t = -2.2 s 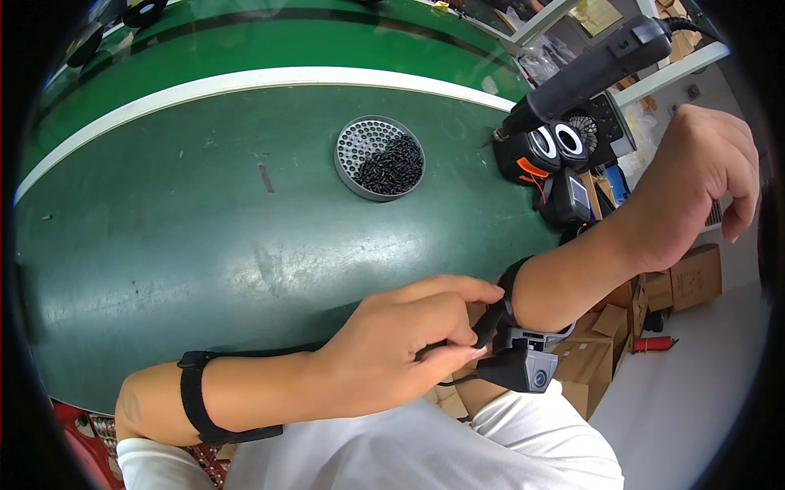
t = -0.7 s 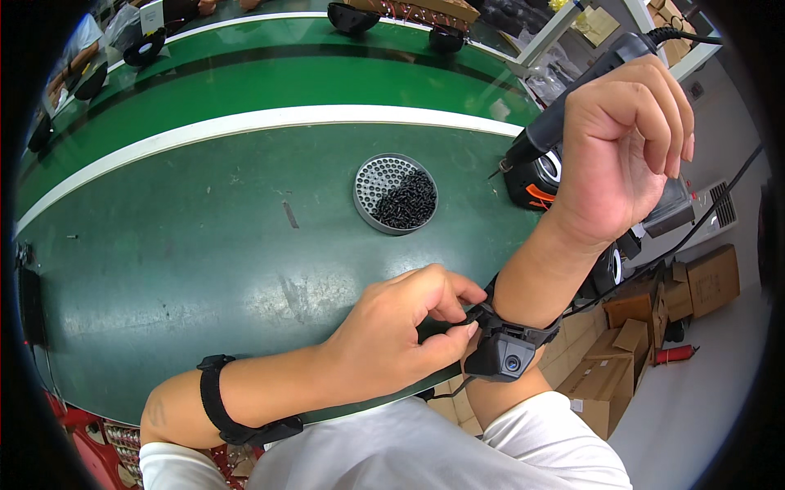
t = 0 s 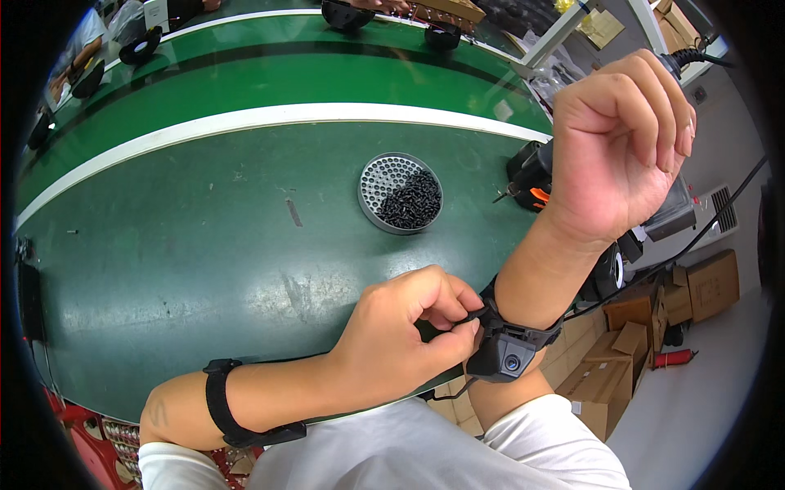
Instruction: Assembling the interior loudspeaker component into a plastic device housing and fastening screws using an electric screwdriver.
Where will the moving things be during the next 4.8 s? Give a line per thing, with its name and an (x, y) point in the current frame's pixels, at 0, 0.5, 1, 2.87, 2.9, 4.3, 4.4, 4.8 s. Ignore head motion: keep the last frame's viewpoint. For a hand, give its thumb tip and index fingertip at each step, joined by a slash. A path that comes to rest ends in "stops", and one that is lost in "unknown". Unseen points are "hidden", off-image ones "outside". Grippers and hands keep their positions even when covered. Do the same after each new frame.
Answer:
left hand: (468, 332)/(453, 319) (461, 303)/(457, 279) (473, 312)/(492, 288) (438, 300)/(437, 266) (427, 292)/(433, 264) (349, 160)/(354, 155) (242, 83)/(255, 89) (76, 84)/(88, 72)
right hand: (685, 117)/(682, 162) (682, 98)/(690, 157) (711, 110)/(713, 159) (427, 25)/(407, 60) (434, 25)/(413, 61) (361, 52)/(369, 118) (355, 48)/(354, 97) (182, 301)/(175, 314)

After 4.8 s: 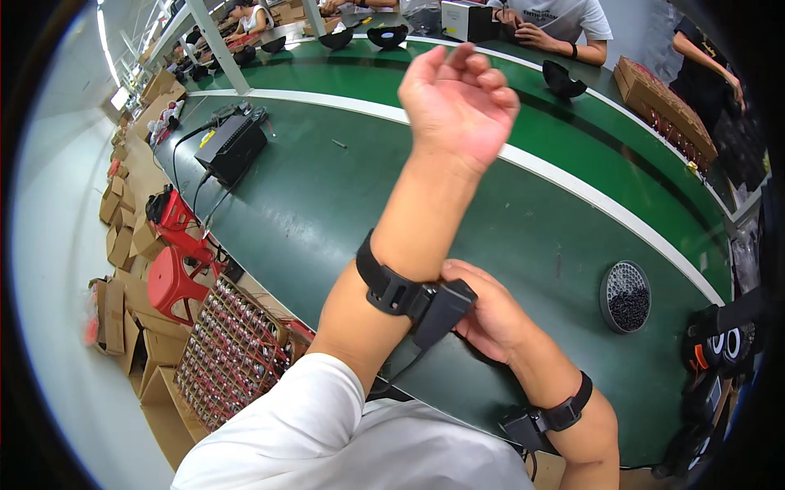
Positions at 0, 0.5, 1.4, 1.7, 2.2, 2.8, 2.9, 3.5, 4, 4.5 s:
left hand: (443, 50)/(462, 51) (613, 95)/(645, 143) (700, 384)/(692, 398) (697, 442)/(693, 445) (464, 9)/(465, 37) outside outside/(309, 2) outside/(394, 31) (501, 9)/(474, 25) (490, 21)/(512, 40)
right hand: (444, 265)/(421, 269) (536, 246)/(527, 222) (515, 355)/(485, 352) (453, 331)/(437, 326) (418, 297)/(417, 287) (418, 292)/(411, 282) (424, 289)/(417, 279) (432, 288)/(430, 280) (434, 287)/(430, 278) (426, 297)/(407, 284)

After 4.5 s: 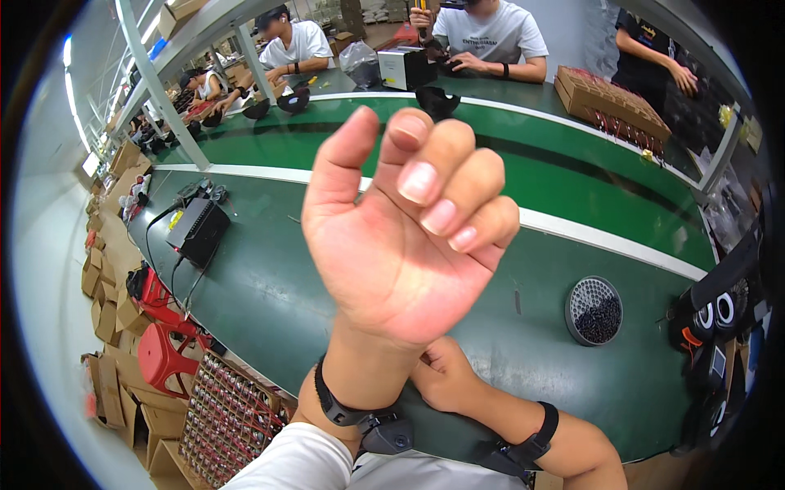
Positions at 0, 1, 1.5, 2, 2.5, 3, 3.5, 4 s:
left hand: (382, 120)/(394, 150) (686, 346)/(664, 429) (683, 355)/(679, 421) (676, 401)/(665, 439) (498, 254)/(584, 338) (389, 142)/(411, 144) (503, 202)/(496, 207) (467, 164)/(474, 172)
right hand: (395, 356)/(375, 348) (415, 385)/(409, 380) (422, 379)/(446, 366) (414, 395)/(418, 380) (441, 369)/(401, 371) (410, 367)/(419, 346) (431, 343)/(432, 342) (444, 327)/(429, 338)

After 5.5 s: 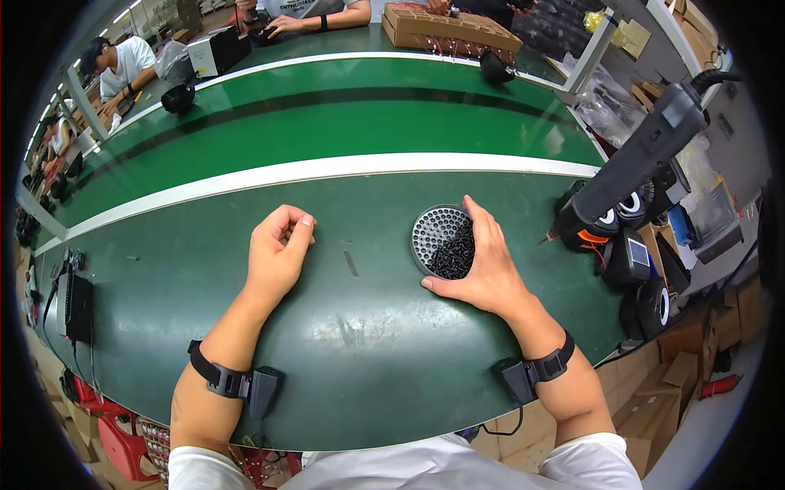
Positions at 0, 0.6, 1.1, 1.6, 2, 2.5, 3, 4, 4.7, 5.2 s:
round grey screw tray: (445, 243) (444, 242) (439, 242) (443, 240) (444, 244) (440, 244) (444, 242) (449, 237) (464, 228) (464, 225)
left hand: (307, 217)/(309, 225) (316, 234)/(316, 240) (316, 238)/(313, 243) unknown
right hand: (432, 283)/(474, 198) (434, 278)/(472, 206) (434, 276)/(477, 199) (437, 279)/(471, 203) (433, 286)/(460, 207) (437, 284)/(465, 207) (434, 286)/(461, 208) (437, 279)/(474, 196) (443, 275)/(492, 189) (444, 263)/(491, 191)

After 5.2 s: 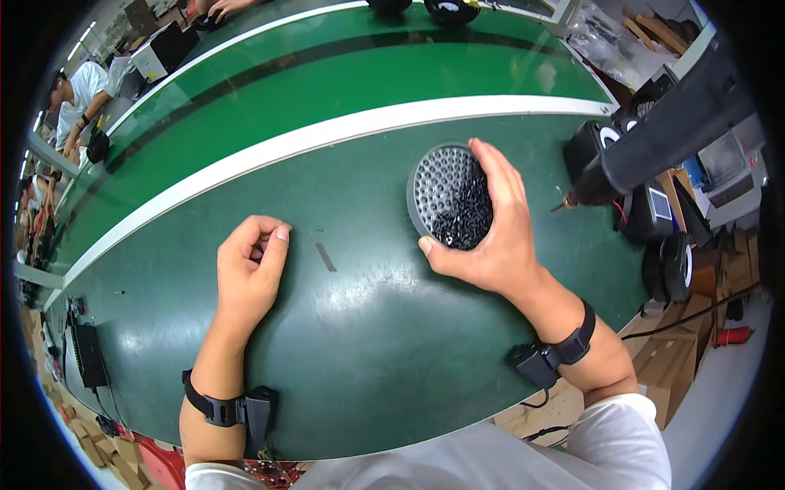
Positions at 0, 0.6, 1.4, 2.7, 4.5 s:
black plastic housing with loudspeaker: (453, 9) (453, 9) (438, 10) (346, 303) (333, 306)
dark grey electric screwdriver: (662, 137) (662, 137) (662, 137) (662, 137) (620, 129)
left hand: (283, 229)/(283, 234) (295, 229)/(294, 232) (310, 232)/(308, 235) (334, 323)/(326, 286) (344, 339)/(325, 295)
right hand: (435, 242)/(482, 147) (434, 222)/(485, 140) (428, 15)/(479, 1) (416, 335)/(390, 242) (608, 92)/(602, 50)

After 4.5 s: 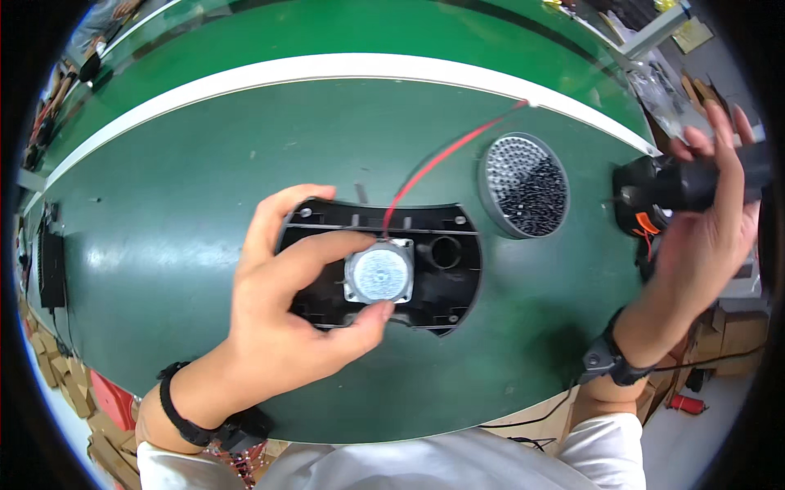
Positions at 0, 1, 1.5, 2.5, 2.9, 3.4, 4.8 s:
black plastic housing with loudspeaker: (378, 267) (410, 226) (410, 224) (398, 234) (391, 239) (382, 240) (412, 209)
dark grey electric screwdriver: (699, 181) (654, 116) (651, 114) (650, 110) (656, 109) (682, 135) (573, 189)
left hand: (366, 309)/(361, 250) (358, 289)/(353, 227) (361, 287)/(357, 229) (359, 286)/(357, 226) (364, 282)/(364, 224) (364, 283)/(363, 226) (414, 260)/(412, 193)
right hand: (711, 148)/(712, 112) (606, 80)/(619, 65) (603, 81)/(620, 75) (601, 80)/(614, 87) (599, 81)/(601, 105) (669, 103)/(649, 106) (677, 163)/(657, 92)

